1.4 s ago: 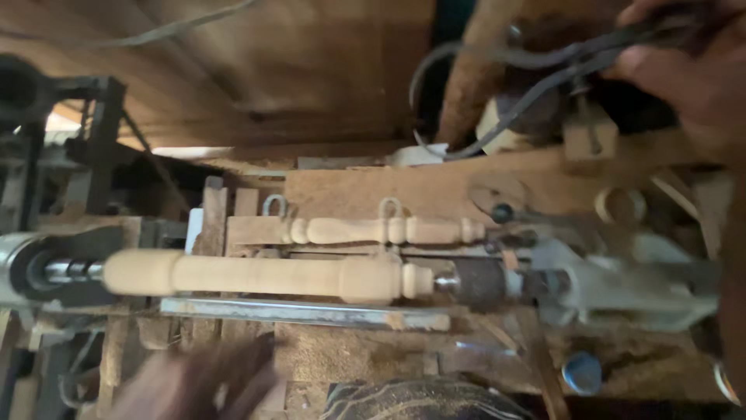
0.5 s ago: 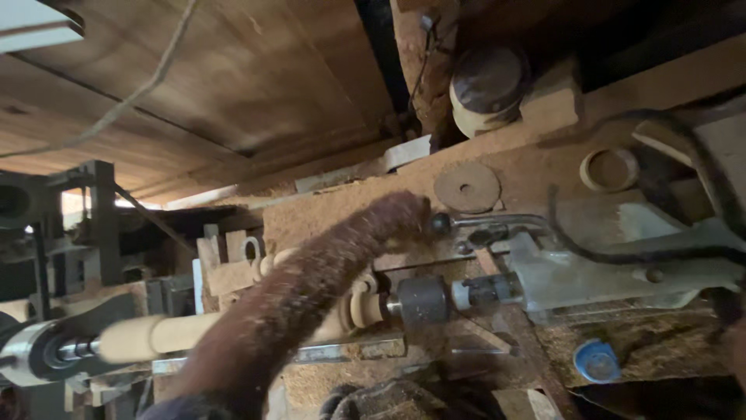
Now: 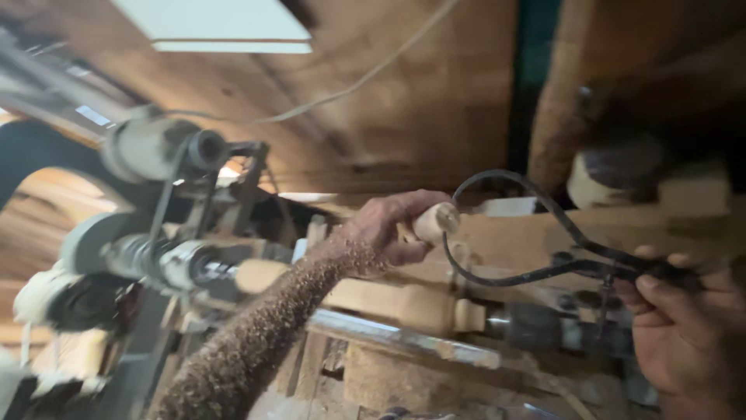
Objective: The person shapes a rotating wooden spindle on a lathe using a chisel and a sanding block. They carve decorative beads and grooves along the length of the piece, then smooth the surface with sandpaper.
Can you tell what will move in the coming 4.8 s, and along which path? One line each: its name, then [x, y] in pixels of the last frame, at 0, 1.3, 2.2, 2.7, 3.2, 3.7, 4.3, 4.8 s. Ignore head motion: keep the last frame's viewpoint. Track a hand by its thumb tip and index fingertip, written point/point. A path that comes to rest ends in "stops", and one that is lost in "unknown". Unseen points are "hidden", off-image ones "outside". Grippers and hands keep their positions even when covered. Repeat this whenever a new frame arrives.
black metal outside calipers: [565, 245] [502, 248] [611, 152] [531, 182] [493, 236] [476, 269] [482, 253] [468, 258]
small finished turned wooden spindle: [429, 226] [376, 250] [342, 153] [397, 203] [402, 231] [396, 249] [413, 256] [397, 252]
left hand: [426, 253]/[448, 205] [359, 290]/[387, 239] [366, 152]/[345, 141] [414, 230]/[405, 188] [393, 226]/[407, 236] [359, 229]/[391, 255] [388, 226]/[411, 253] [368, 223]/[394, 249]
right hand: [654, 280]/[672, 268] [577, 273]/[587, 261] [735, 219]/[716, 187] [635, 180]/[660, 156] [598, 238]/[617, 211] [537, 282]/[511, 282] [534, 261]/[531, 265] [557, 282]/[516, 279]

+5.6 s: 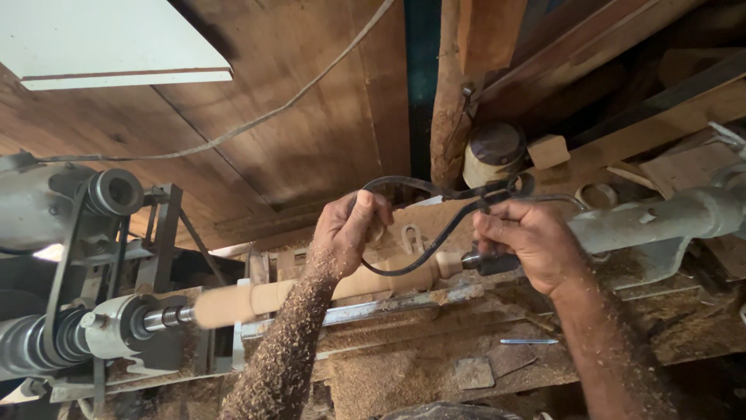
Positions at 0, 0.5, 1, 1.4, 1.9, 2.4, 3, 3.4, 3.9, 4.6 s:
black metal outside calipers: [445, 212] [474, 198] [490, 205] [486, 209] [491, 216] [491, 219] [490, 229] [492, 228] [494, 234] [494, 234]
small finished turned wooden spindle: [373, 229] [392, 229] [395, 227] [400, 232] [398, 231] [403, 241] [404, 246] [405, 248] [399, 245] [399, 247]
left hand: [366, 193]/[384, 220] [375, 189]/[406, 216] [344, 209]/[408, 203] [401, 189]/[410, 218] [399, 186]/[410, 213] [401, 196]/[413, 225] [400, 201]/[411, 229] [407, 206]/[417, 234] [352, 206]/[410, 222] [349, 215]/[410, 226]
right hand: [483, 218]/[478, 226] [527, 188]/[508, 180] [546, 195]/[527, 188] [545, 199]/[530, 194] [551, 235]/[522, 248] [546, 230]/[534, 241] [539, 244]/[524, 250] [556, 225]/[525, 236] [545, 235]/[520, 242] [545, 234]/[525, 240]

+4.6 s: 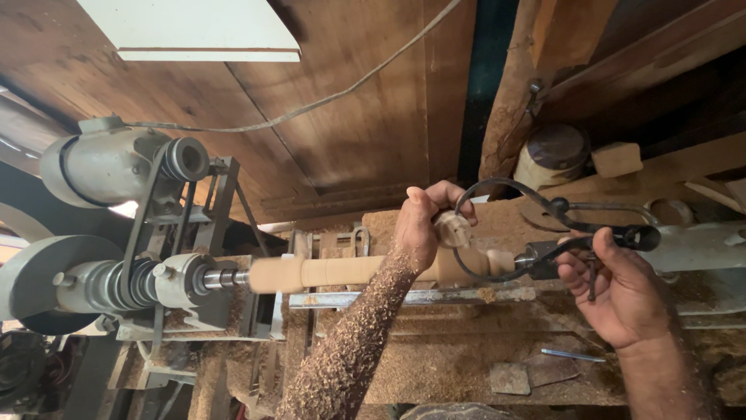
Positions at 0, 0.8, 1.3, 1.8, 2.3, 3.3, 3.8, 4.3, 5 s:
left hand: [409, 193]/[464, 212] [458, 189]/[468, 212] [457, 191]/[471, 212] [456, 189]/[469, 211] [455, 188]/[468, 210] [461, 194]/[471, 219] [448, 183]/[469, 217] [444, 179]/[469, 212] [457, 190]/[472, 214]
right hand: [609, 235]/[585, 240] [604, 243]/[585, 253] [615, 247]/[595, 248] [612, 256]/[599, 261] [614, 265]/[603, 268] [604, 268]/[587, 265] [608, 263]/[592, 264] stops

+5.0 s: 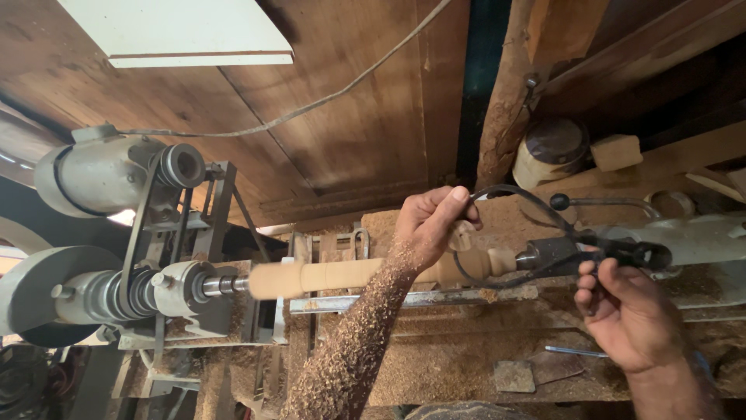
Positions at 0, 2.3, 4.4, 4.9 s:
black metal outside calipers: [559, 241] [743, 258] hidden [425, 241]
small finished turned wooden spindle: [462, 237] [423, 216] [433, 226] [433, 226]
left hand: [459, 191]/[474, 215] [497, 213]/[486, 196] unknown
right hand: [612, 265]/[596, 260] outside outside outside

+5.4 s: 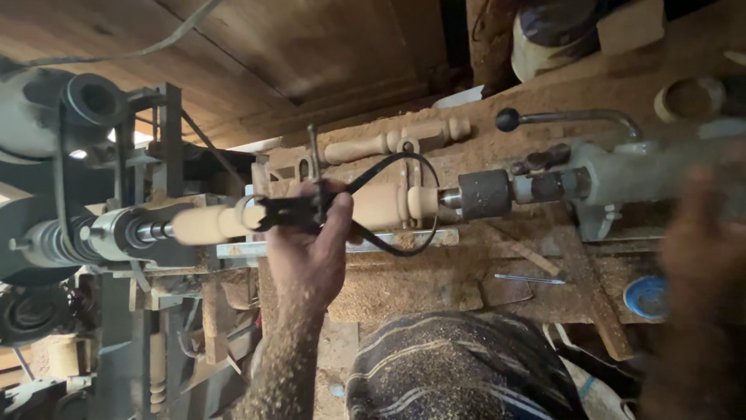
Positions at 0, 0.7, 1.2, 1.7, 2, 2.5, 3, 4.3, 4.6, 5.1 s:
black metal outside calipers: [350, 208] [360, 194] [361, 192] [360, 191] [360, 191] [359, 188] [373, 197] hidden hidden hidden
flat steel turning chisel: hidden hidden hidden hidden hidden hidden hidden [480, 295] [463, 285] [454, 282]
left hand: [344, 200]/[345, 191] [364, 182]/[362, 176] [363, 181]/[359, 176] [364, 179]/[359, 174] [363, 179]/[358, 173] [362, 177]/[355, 170] [376, 196]/[374, 192] [452, 266]/[465, 263] [439, 251]/[457, 272] [435, 246]/[450, 271]

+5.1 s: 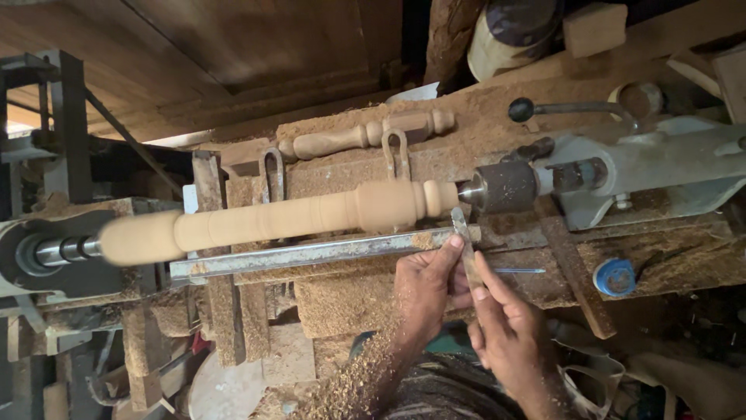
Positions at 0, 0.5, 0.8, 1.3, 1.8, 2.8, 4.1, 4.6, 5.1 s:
flat steel turning chisel: [474, 275] [478, 276] [481, 276] [485, 272] [486, 269] [488, 270] [495, 297] [487, 277] [486, 271]
left hand: [454, 239]/[469, 264] [454, 240]/[470, 263] [453, 241]/[468, 261] [454, 241]/[471, 259] [452, 241]/[470, 261] [461, 238]/[474, 257] [483, 262]/[497, 271] [470, 237]/[481, 263] [470, 236]/[480, 263]
right hand: [476, 294]/[475, 255] [484, 292]/[477, 257] [490, 291]/[478, 253] [496, 287]/[482, 249] [499, 281]/[482, 244] [499, 287]/[487, 247] [512, 303]/[480, 302] [493, 299]/[490, 261] [494, 295]/[488, 258]

